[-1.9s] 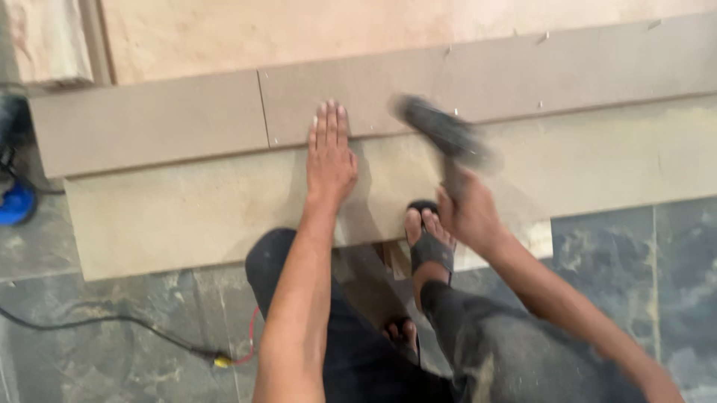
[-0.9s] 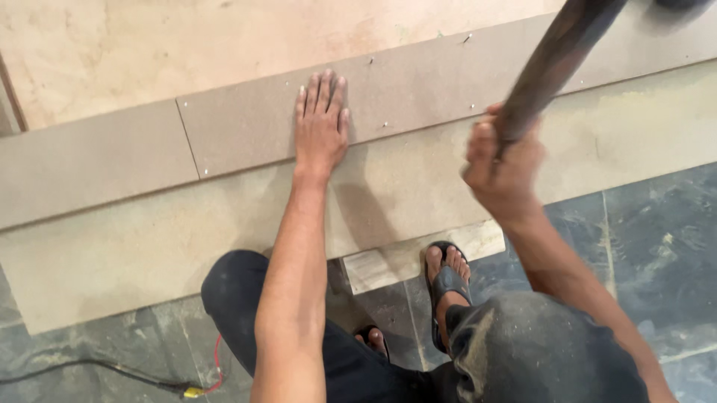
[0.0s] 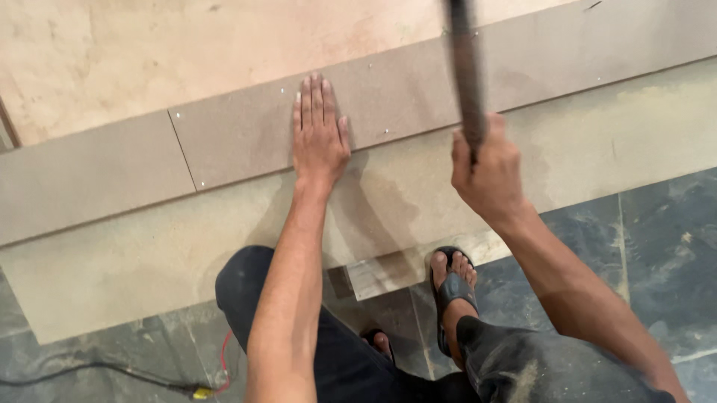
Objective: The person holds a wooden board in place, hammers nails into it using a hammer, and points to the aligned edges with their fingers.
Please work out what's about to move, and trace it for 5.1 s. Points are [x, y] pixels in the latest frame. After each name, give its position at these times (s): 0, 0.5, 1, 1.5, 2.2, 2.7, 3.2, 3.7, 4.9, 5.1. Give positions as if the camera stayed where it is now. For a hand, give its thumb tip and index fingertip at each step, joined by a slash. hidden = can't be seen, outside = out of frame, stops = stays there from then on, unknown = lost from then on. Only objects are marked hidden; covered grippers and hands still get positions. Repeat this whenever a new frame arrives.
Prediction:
ball-peen hammer with wooden handle: [466, 67] [506, 88] [513, 84] [657, 187] [484, 129] [530, 111] [494, 144] [694, 181] [517, 132] [522, 129]
left hand: [343, 119]/[322, 82] [342, 117]/[324, 80] [364, 129]/[341, 83] [360, 135]/[337, 91] [359, 130]/[334, 85] [361, 124]/[338, 80] [373, 136]/[341, 82] [448, 120]/[413, 58] [434, 118]/[404, 60] [467, 108]/[439, 48]
right hand: [454, 138]/[468, 129] [455, 142]/[459, 140] [485, 164]/[493, 163] [509, 197]/[517, 195] [465, 202]/[472, 209] [483, 190]/[489, 189] [493, 184]/[507, 183] [564, 207]/[565, 202] [516, 177]/[528, 174] [518, 176]/[527, 175]

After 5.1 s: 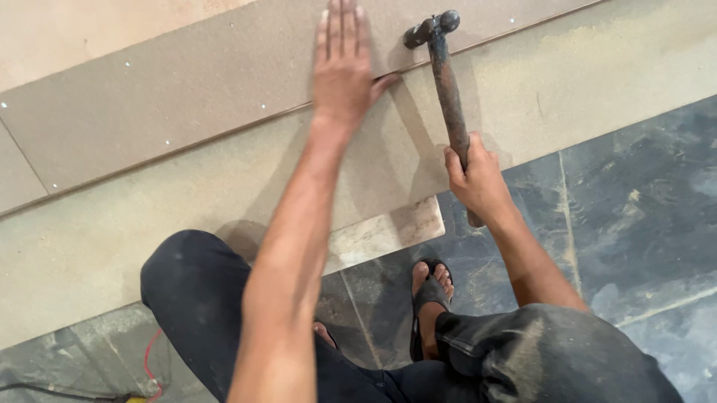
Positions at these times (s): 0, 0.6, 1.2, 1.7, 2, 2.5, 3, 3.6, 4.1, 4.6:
ball-peen hammer with wooden handle: [450, 101] [510, 45] [442, 28] [521, 12] [523, 17] [486, 67] [564, 74] [563, 4] [653, 25] [508, 18]
left hand: [396, 82]/[357, 13] [403, 93]/[334, 17] [398, 101]/[330, 25] [400, 101]/[328, 23] [398, 102]/[326, 28] [379, 107]/[346, 30] [473, 70]/outside [424, 41]/outside [413, 42]/outside [411, 35]/outside
right hand: [449, 152]/[459, 151] [500, 120]/[509, 110] [466, 97]/[479, 96] [475, 93]/[487, 89] [472, 95]/[484, 98] [481, 119]/[490, 118] [532, 134]/[534, 142] [554, 87]/[563, 90] [548, 96]/[563, 89] [512, 93]/[533, 83]

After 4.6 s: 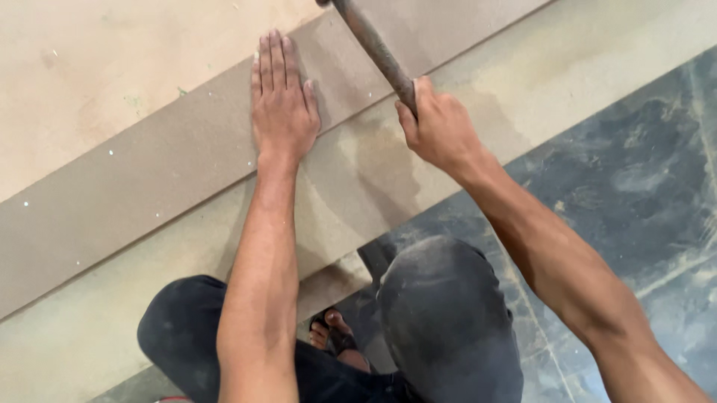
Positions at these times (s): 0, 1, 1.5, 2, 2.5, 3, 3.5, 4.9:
ball-peen hammer with wooden handle: [379, 54] [428, 67] [490, 66] [535, 36] [373, 62] [428, 61] [398, 55] [634, 94]
left hand: [308, 81]/[284, 38] [310, 83]/[289, 39] [416, 81]/[348, 16] [384, 115]/[321, 50] [380, 121]/[313, 57] [382, 120]/[313, 57] [379, 114]/[310, 54] [531, 74]/[522, 28]
right hand: [402, 112]/[418, 100] [435, 123]/[443, 125] [477, 120]/[487, 120] [477, 107]/[488, 99] [417, 128]/[431, 119] [439, 115]/[455, 110] [421, 109]/[436, 104] [593, 156]/[592, 151]

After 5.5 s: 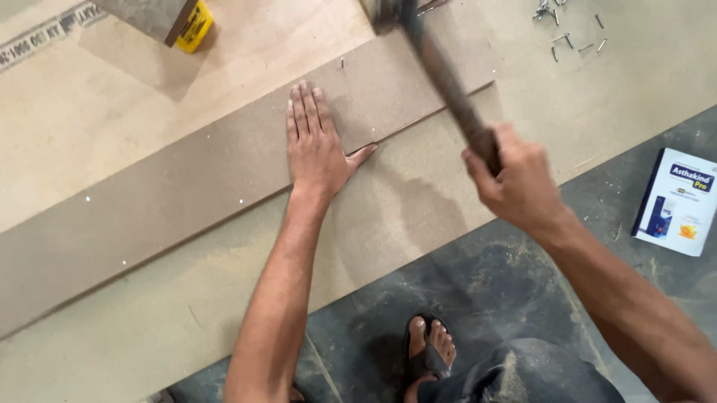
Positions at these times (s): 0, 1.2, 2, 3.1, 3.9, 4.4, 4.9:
ball-peen hammer with wooden handle: [445, 81] [408, 88] [387, 64] [452, 136] [473, 222] [481, 242] [486, 228]
left hand: [376, 148]/[312, 92] [375, 121]/[298, 64] [380, 206]/[350, 172] [346, 190]/[322, 152] [438, 141]/[446, 108] [417, 106]/[420, 76] [364, 119]/[356, 83]
right hand: [468, 153]/[480, 143] [422, 119]/[439, 111] [413, 146]/[430, 132] [447, 182]/[455, 182] [471, 211]/[493, 200] [487, 235]/[499, 226] [494, 222]/[504, 214]

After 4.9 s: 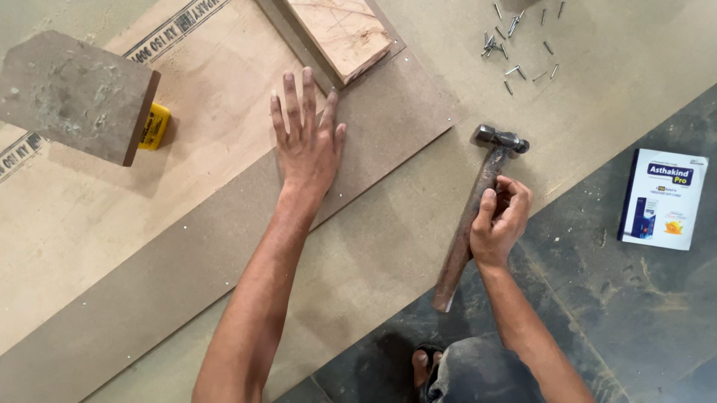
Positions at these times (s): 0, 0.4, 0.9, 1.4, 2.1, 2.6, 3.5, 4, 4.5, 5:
ball-peen hammer with wooden handle: [481, 198] [484, 198] [521, 173] [437, 8] stops
left hand: [344, 122]/[330, 90] [292, 119]/[267, 91] [353, 166]/[340, 134] [354, 108]/[322, 84] [389, 135]/[344, 135] [384, 131]/[345, 130] [387, 138]/[349, 129] stops
right hand: [490, 191]/[498, 182] [497, 188]/[506, 178] [512, 161]/[544, 143] [429, 86]/[428, 47] [416, 104]/[394, 94] [386, 104]/[348, 107] [440, 102]/[411, 83] [427, 92]/[396, 75] [439, 97]/[406, 82] [443, 94]/[410, 83]

